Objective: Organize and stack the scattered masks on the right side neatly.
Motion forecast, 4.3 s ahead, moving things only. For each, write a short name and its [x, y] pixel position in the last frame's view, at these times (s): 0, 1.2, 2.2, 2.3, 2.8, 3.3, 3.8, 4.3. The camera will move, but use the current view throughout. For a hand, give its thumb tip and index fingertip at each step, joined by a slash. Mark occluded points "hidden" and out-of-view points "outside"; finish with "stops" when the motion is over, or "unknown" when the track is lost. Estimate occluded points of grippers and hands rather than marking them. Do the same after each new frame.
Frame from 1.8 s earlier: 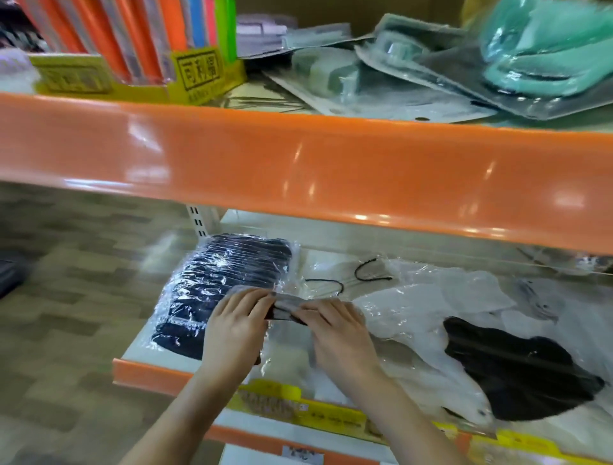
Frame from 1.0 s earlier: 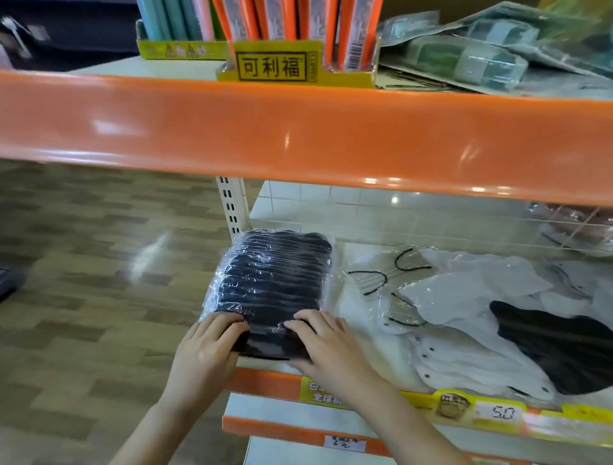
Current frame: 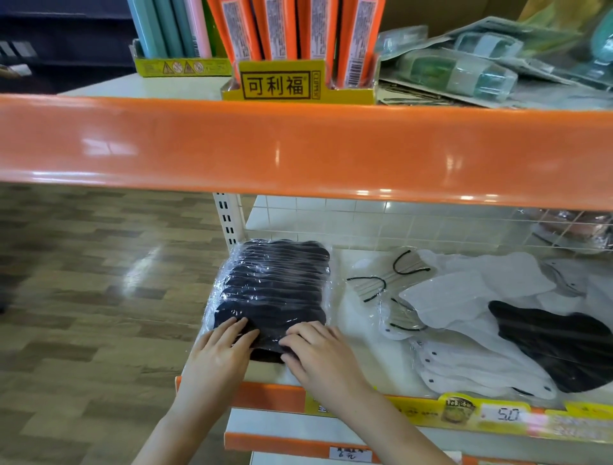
black mask in clear wrapper: [268, 326] [246, 319] stops
black mask in clear wrapper: [552, 327] [552, 327] [541, 330] [539, 331] [549, 333] [536, 325] [451, 316] [372, 310]
left hand: [250, 339]/[251, 335] [428, 341]/[422, 336] [522, 367]/[519, 339] [522, 366]/[519, 341] [513, 355]/[521, 342] [505, 329]/[521, 320] [427, 316]/[432, 307] [345, 320]/[360, 298]
right hand: [284, 353]/[282, 348] [467, 345]/[453, 335] [555, 375]/[561, 347] [562, 368]/[562, 347] [596, 353]/[579, 353] [573, 363]/[574, 347] [496, 332]/[477, 316] [408, 335]/[384, 321]

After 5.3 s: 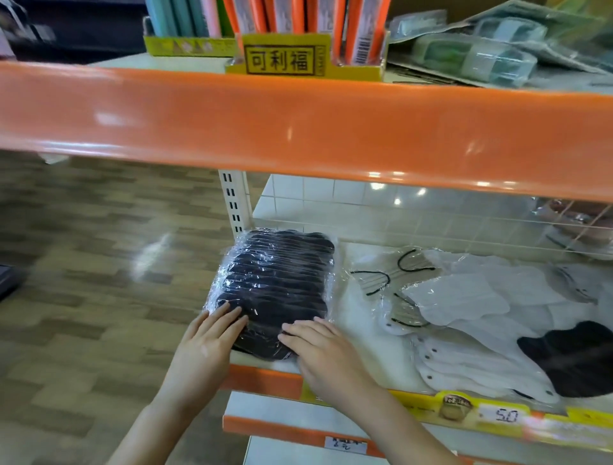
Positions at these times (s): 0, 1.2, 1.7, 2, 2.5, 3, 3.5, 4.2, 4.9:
black mask in clear wrapper: [268, 326] [257, 309] stops
black mask in clear wrapper: [575, 360] [575, 360] [575, 360] [575, 360] [592, 357] [594, 359] [569, 333] [521, 328] [373, 314]
left hand: [218, 343]/[239, 320] [326, 335]/[325, 327] [455, 348]/[457, 341] [517, 361]/[518, 355] [559, 403]/[548, 362] [551, 396]/[537, 347] [543, 336]/[527, 332] [483, 332]/[480, 313] [343, 315]/[342, 304]
right hand: [296, 359]/[280, 343] [364, 343]/[351, 328] [488, 352]/[470, 331] [540, 373]/[535, 345] [556, 379]/[576, 354] [598, 364]/[579, 357] [588, 372]/[577, 338] [545, 345]/[535, 325] [412, 332]/[387, 311]

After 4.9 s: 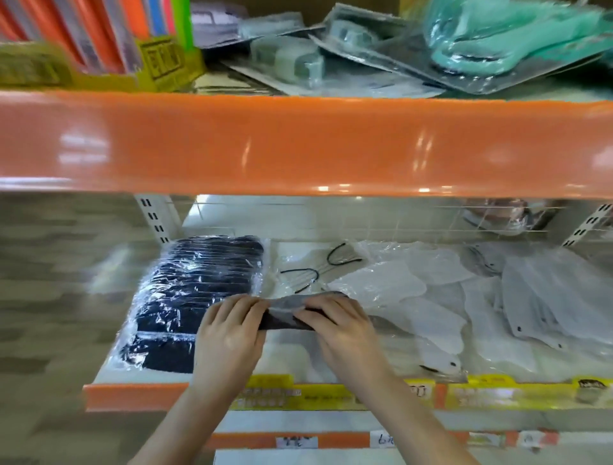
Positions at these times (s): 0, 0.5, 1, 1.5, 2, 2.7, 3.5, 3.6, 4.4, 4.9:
black mask in clear wrapper: [285, 313] [198, 331] [187, 345] [191, 338] [192, 322] stops
white mask in clear wrapper: [421, 324] [421, 324] [421, 324] [421, 324] [421, 324] [421, 324] [416, 309] [416, 308] [425, 300] [416, 299]
left hand: [257, 317]/[259, 306] [149, 340]/[173, 323] [146, 371]/[172, 345] [184, 352]/[178, 331] [221, 334]/[229, 326] [364, 333]/[366, 323] [401, 331]/[389, 326] [398, 320]/[389, 320] [398, 308]/[394, 299] [423, 369]/[407, 333]
right hand: [324, 325]/[299, 308] [225, 362]/[218, 326] [194, 370]/[201, 341] [189, 373]/[203, 345] [243, 332]/[237, 322] [397, 342]/[399, 322] [433, 321]/[439, 314] [437, 320]/[440, 315] [434, 373]/[430, 320] [427, 332]/[426, 319]

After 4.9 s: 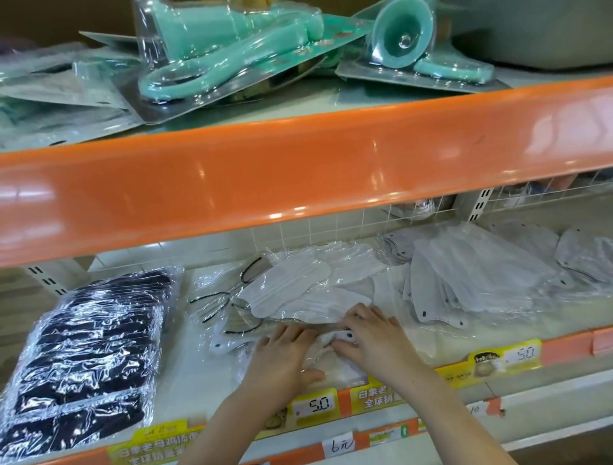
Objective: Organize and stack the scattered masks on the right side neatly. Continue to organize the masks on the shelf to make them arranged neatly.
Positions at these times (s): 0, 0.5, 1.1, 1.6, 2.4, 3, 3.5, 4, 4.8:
white mask in clear wrapper: [321, 305] [337, 288] [352, 301] [329, 303] [329, 303] [329, 303] [329, 303] hidden hidden
bunch of white wrapped masks: [479, 266] [479, 266] [479, 266] [497, 259] [495, 251] [487, 254] [480, 257] [493, 256] [507, 262]
left hand: [328, 377]/[317, 341] [319, 354]/[310, 341] [360, 319]/[354, 318] [414, 294]/[419, 288] [431, 284]/[426, 269] [445, 281]/[441, 279] [419, 264]/[432, 270] [381, 255]/[380, 246] [395, 242]/[395, 244]
right hand: [330, 339]/[336, 323] [356, 298]/[356, 296] [381, 309]/[378, 299] [445, 283]/[458, 249] [497, 260]/[504, 260] [478, 262]/[484, 262] [459, 271]/[472, 267] [403, 254]/[398, 231] [409, 257]/[413, 243]

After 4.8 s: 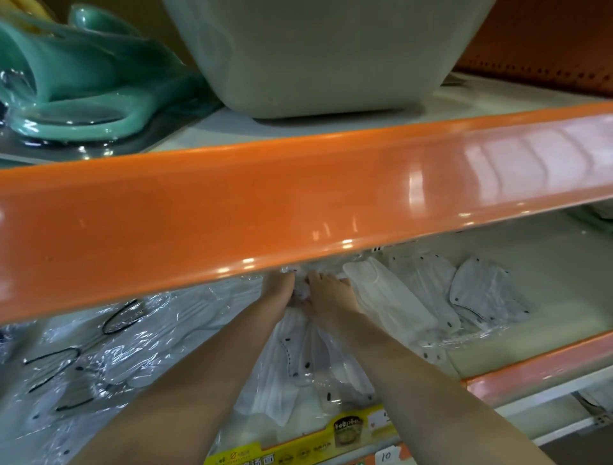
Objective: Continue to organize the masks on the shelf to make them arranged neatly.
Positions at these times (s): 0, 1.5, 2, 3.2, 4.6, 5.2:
black mask in clear wrapper: hidden hidden hidden [261, 306] [165, 353] outside
black mask in clear wrapper: hidden hidden hidden [263, 321] [209, 355] [203, 361]
black mask in clear wrapper: hidden hidden hidden [264, 333] [210, 344] [200, 345]
left hand: [289, 278]/[292, 279] [293, 288]/[288, 274] [291, 280]/[293, 286] [198, 337]/[227, 307] [122, 417]/[126, 387] outside
right hand: [299, 295]/[308, 278] [298, 309]/[301, 309] [300, 308]/[302, 313] [281, 291]/[272, 297] [167, 390]/[152, 368] [1, 439]/outside

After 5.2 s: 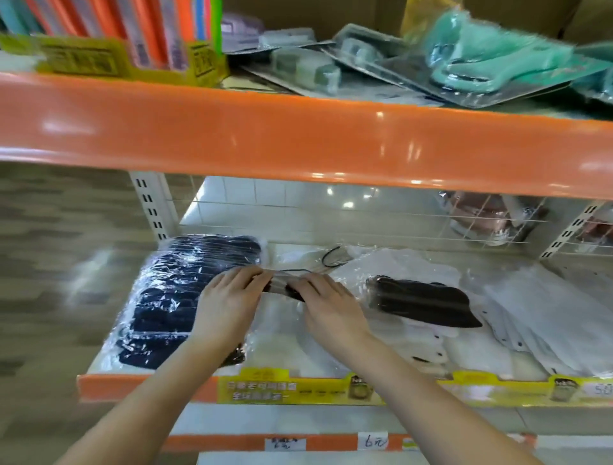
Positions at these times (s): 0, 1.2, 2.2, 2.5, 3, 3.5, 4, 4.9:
black mask in clear wrapper: [280, 286] [193, 317] [188, 309] [182, 311] stops
black mask in clear wrapper: [423, 305] [423, 305] [423, 305] [423, 305] [423, 305] [414, 309] [415, 311] [364, 290]
left hand: [252, 290]/[263, 277] [175, 357]/[178, 326] [188, 332]/[194, 319] [240, 319]/[244, 313] [350, 320]/[352, 316] [400, 326]/[389, 317] [403, 325]/[397, 317] [339, 292]/[340, 290]
right hand: [312, 314]/[293, 287] [214, 343]/[208, 310] [201, 342]/[202, 330] [259, 324]/[257, 314] [381, 324]/[378, 308] [408, 336]/[425, 316] [427, 327]/[414, 320] [389, 306]/[376, 288]

